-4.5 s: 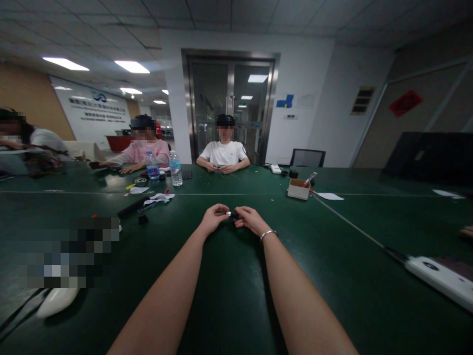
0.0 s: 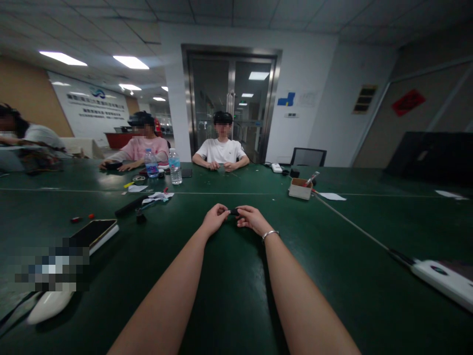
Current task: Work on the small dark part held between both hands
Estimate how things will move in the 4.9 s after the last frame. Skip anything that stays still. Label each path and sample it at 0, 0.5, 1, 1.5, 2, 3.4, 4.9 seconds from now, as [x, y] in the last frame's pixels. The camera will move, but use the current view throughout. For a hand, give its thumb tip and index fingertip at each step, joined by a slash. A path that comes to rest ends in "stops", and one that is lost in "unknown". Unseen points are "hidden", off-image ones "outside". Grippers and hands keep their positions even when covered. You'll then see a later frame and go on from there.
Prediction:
left hand: [229, 211]/[227, 210] [230, 213]/[229, 210] [227, 208]/[227, 207] [223, 207]/[222, 207] [225, 210]/[224, 208] [223, 204]/[221, 215] [225, 207]/[225, 208]

